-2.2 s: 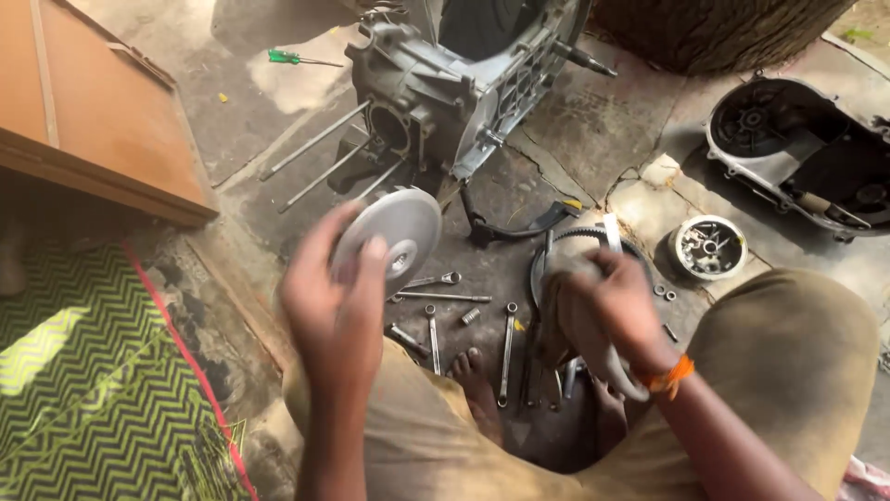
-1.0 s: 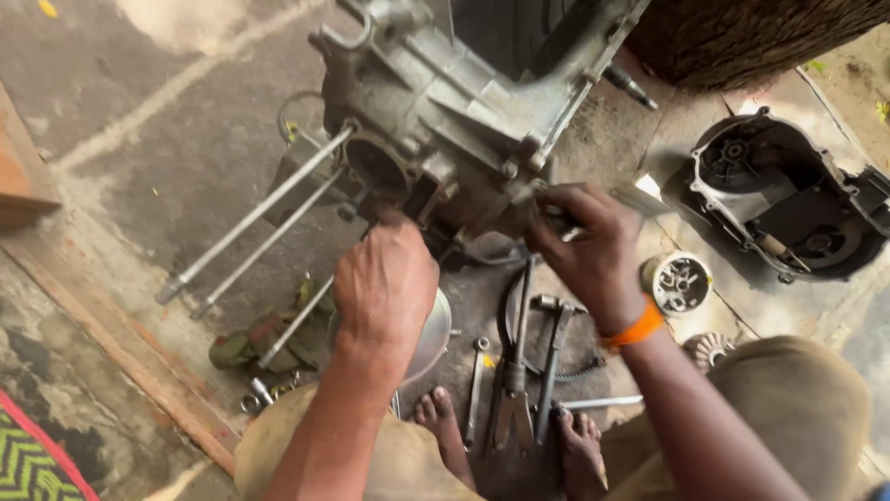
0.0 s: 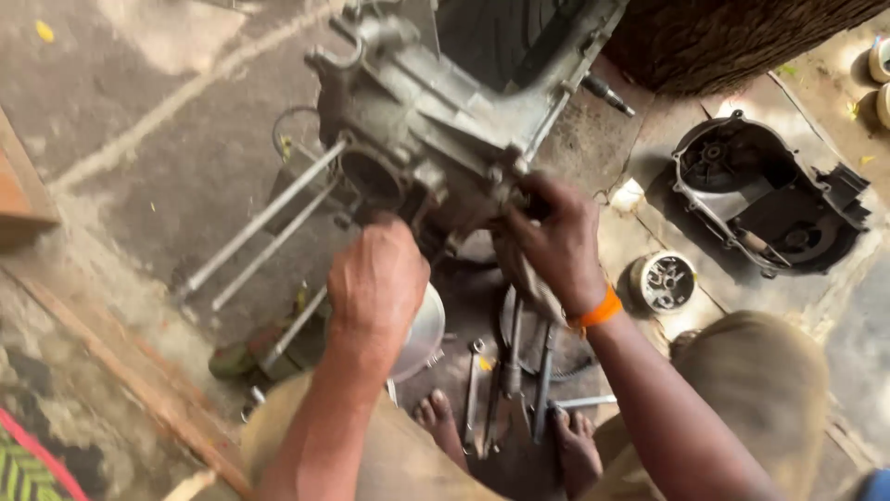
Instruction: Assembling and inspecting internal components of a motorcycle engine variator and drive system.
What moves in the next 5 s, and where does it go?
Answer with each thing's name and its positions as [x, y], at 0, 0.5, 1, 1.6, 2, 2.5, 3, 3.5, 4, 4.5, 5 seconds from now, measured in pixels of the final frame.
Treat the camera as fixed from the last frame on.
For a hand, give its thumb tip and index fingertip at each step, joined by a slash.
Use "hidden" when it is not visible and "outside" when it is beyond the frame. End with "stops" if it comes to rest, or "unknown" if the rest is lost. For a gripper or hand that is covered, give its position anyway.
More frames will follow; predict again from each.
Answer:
silver finned variator pulley disc: [420, 331] [421, 340] [423, 346] [463, 410] [474, 413] [481, 410] [484, 411] [464, 415] stops
grey-beige rag: [521, 262] [567, 291] [562, 476] [529, 467] stops
small steel washer: hidden hidden hidden hidden hidden hidden hidden hidden [517, 346] [534, 346] [536, 352]
left hand: [400, 244]/[397, 252] [402, 244]/[397, 246] [405, 240]/[392, 249] [480, 340]/[451, 341] [481, 361]/[465, 365] [489, 364]/[463, 359] [490, 372]/[465, 358] [515, 339]/[492, 331] [528, 344]/[511, 350] [511, 348]/[523, 343] [516, 351]/[523, 348]
right hand: [509, 197]/[514, 181] [557, 226]/[551, 217] [561, 432]/[564, 433] [584, 351]/[583, 346] [574, 277]/[573, 276] [573, 278]/[578, 275] [579, 280]/[583, 272] [550, 275]/[556, 261] [530, 370]/[523, 333] [552, 370]/[548, 333] [548, 377]/[554, 342]

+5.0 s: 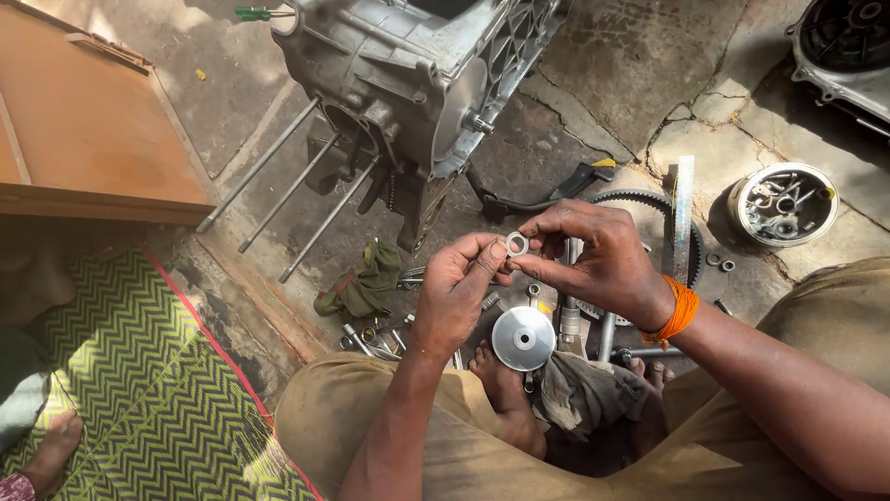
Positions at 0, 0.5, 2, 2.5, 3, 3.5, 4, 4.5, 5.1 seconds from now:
small steel washer: [516, 245] [517, 231] [514, 265] [494, 255] [504, 270] [500, 252] [500, 249] [496, 240] hidden
left hand: [501, 247]/[517, 248] [492, 242]/[498, 237] [510, 275]/[508, 280] [481, 255]/[489, 261] [494, 250]/[491, 268] [487, 249]/[493, 257] [486, 254]/[508, 246] [485, 249]/[500, 245] [492, 248]/[506, 242]
right hand: [519, 263]/[523, 232] [536, 237]/[517, 237] [518, 263]/[540, 284] [509, 265]/[526, 286] [510, 281]/[506, 257] [510, 258]/[506, 234] [504, 263]/[504, 230] [500, 255]/[499, 224] [500, 259]/[499, 223]

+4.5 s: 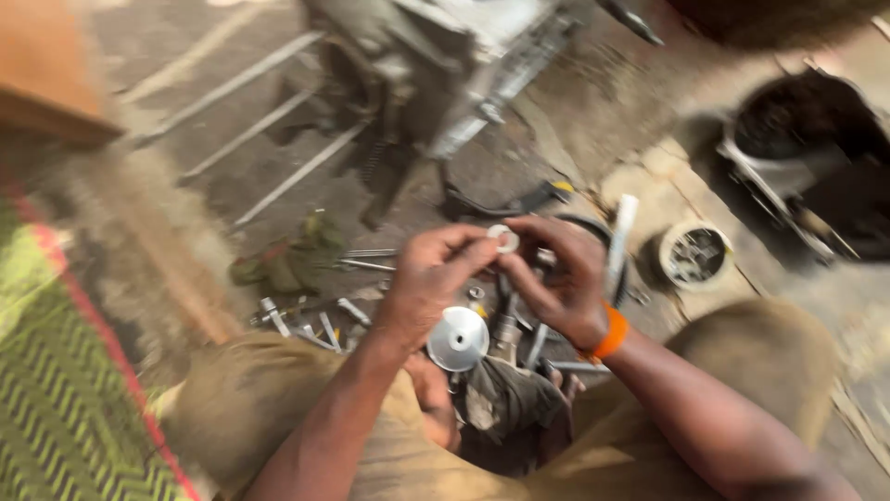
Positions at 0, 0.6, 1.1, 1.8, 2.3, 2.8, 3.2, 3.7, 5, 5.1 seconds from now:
silver finned variator pulley disc: [458, 338] [458, 338] [458, 338] [458, 338] [458, 338] [478, 326] [485, 331] [581, 489] [599, 441] [598, 443]
small steel washer: [503, 239] hidden hidden hidden hidden hidden hidden hidden [638, 443] [651, 441]
left hand: [492, 246]/[504, 245] [499, 247]/[510, 243] [549, 308]/[544, 320] [593, 351]/[581, 352] [577, 344]/[585, 328] [467, 314]/[462, 284] [492, 339]/[474, 302] [573, 500]/[563, 420] [547, 389]/[561, 376] [543, 388]/[560, 374]
right hand: [503, 256]/[512, 223] [507, 261]/[513, 221] [556, 324]/[571, 292] [595, 369]/[609, 355] [632, 378]/[628, 356] [691, 395]/[704, 439] [711, 376]/[720, 416] outside [666, 448]/[649, 419] [678, 452]/[659, 417]

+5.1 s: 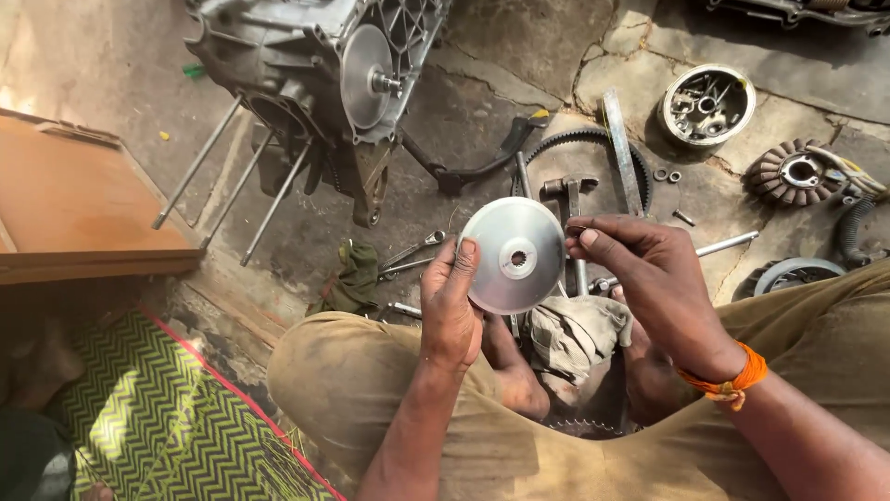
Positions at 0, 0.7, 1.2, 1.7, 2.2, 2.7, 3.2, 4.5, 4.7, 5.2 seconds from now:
silver finned variator pulley disc: [512, 256] [526, 265] [530, 268] [524, 270] [529, 277] [527, 280] [533, 280] [525, 364] [531, 366] [537, 348]
small steel washer: [572, 242] [533, 268] [547, 265] [563, 264] [568, 266] [565, 269] [580, 254] [582, 235] [569, 244] [547, 269]
left hand: [465, 244]/[486, 234] [472, 248]/[501, 237] [472, 247]/[501, 240] [539, 280]/[491, 232] [518, 265]/[496, 226] [553, 298]/[502, 234] [523, 267]/[503, 229] [519, 271]/[530, 297] [530, 278]/[542, 267] [533, 279]/[537, 268]
right hand: [589, 236]/[573, 223] [538, 293]/[535, 233] [549, 282]/[554, 242] [566, 274]/[577, 252] [564, 282]/[571, 250] [563, 279]/[566, 251] [580, 268]/[578, 243] [605, 232]/[579, 211] [591, 241]/[573, 220] [569, 262]/[553, 250]

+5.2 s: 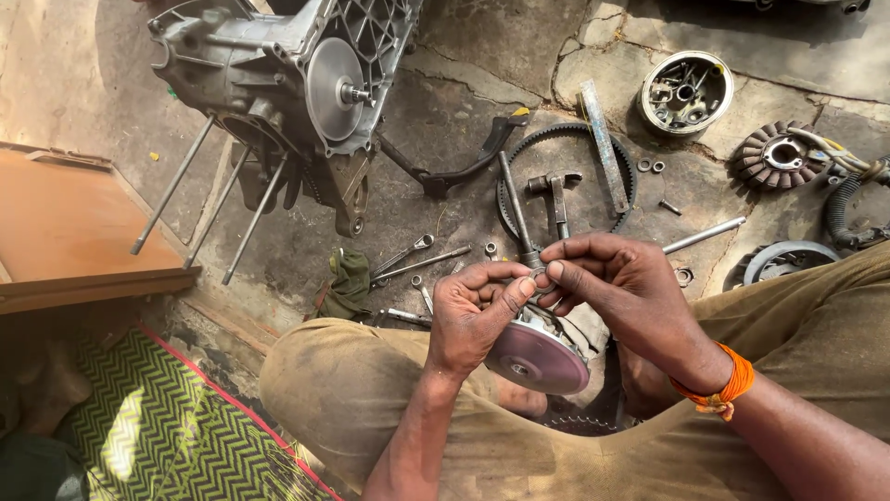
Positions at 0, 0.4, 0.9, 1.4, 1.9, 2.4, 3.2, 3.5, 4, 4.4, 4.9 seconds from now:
silver finned variator pulley disc: [533, 356] [538, 349] [535, 342] [553, 341] [535, 331] [529, 310] [512, 318] [488, 304] [502, 313] [493, 352] [507, 356]
small steel washer: [540, 276] [537, 277] [536, 273] [539, 276] [524, 262] [507, 248] [509, 241] [549, 199] [608, 160] hidden hidden
left hand: [526, 286]/[529, 275] [524, 284]/[528, 278] [519, 271]/[527, 270] [532, 277]/[530, 282] [514, 278]/[518, 270] [496, 248]/[512, 260] [470, 252]/[484, 277] [442, 245]/[462, 258] [479, 259]/[486, 271] [488, 316]/[479, 326] [513, 318]/[503, 348]
right hand: [561, 268]/[544, 256] [559, 269]/[540, 257] [552, 260]/[544, 250] [543, 284]/[545, 275] [528, 281]/[533, 273] [515, 258]/[515, 248] [522, 240]/[519, 220] [551, 212]/[546, 184] [639, 174]/[636, 145] [756, 113]/[764, 95] [686, 106]/[690, 105]

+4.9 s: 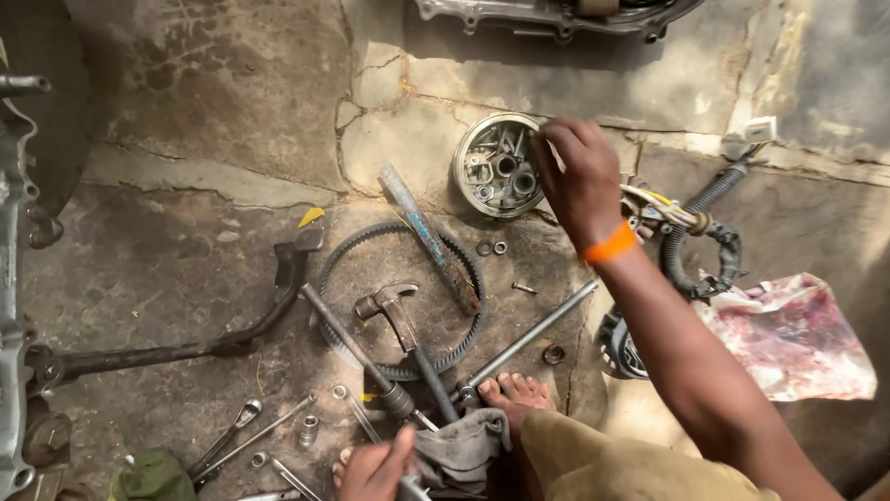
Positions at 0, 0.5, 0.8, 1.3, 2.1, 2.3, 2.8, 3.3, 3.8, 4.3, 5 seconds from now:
silver finned variator pulley disc: [413, 488] [462, 477] [463, 464] [453, 441] [458, 436] [465, 446] [466, 449] [466, 463] [470, 461] [470, 454] [469, 451]
small steel washer: hidden hidden [464, 330] [456, 366] [452, 373] [447, 376] stops
left hand: [405, 436]/[406, 470] [443, 395]/[444, 383] [437, 392]/[435, 386] [437, 389]/[434, 384] [443, 386]/[436, 377] [439, 385]/[438, 377] [436, 388]/[439, 384] [426, 384]/[441, 382] [429, 385]/[444, 383] [432, 385]/[443, 382] [437, 390]/[439, 384]
right hand: [530, 146]/[535, 142] [458, 395]/[450, 381] [477, 347]/[464, 336] [470, 363]/[462, 359] [465, 377]/[453, 369] [462, 381]/[448, 367] [460, 379]/[446, 374] [460, 382]/[446, 376] [469, 376]/[444, 366] [461, 376]/[439, 371] [455, 373]/[455, 376]

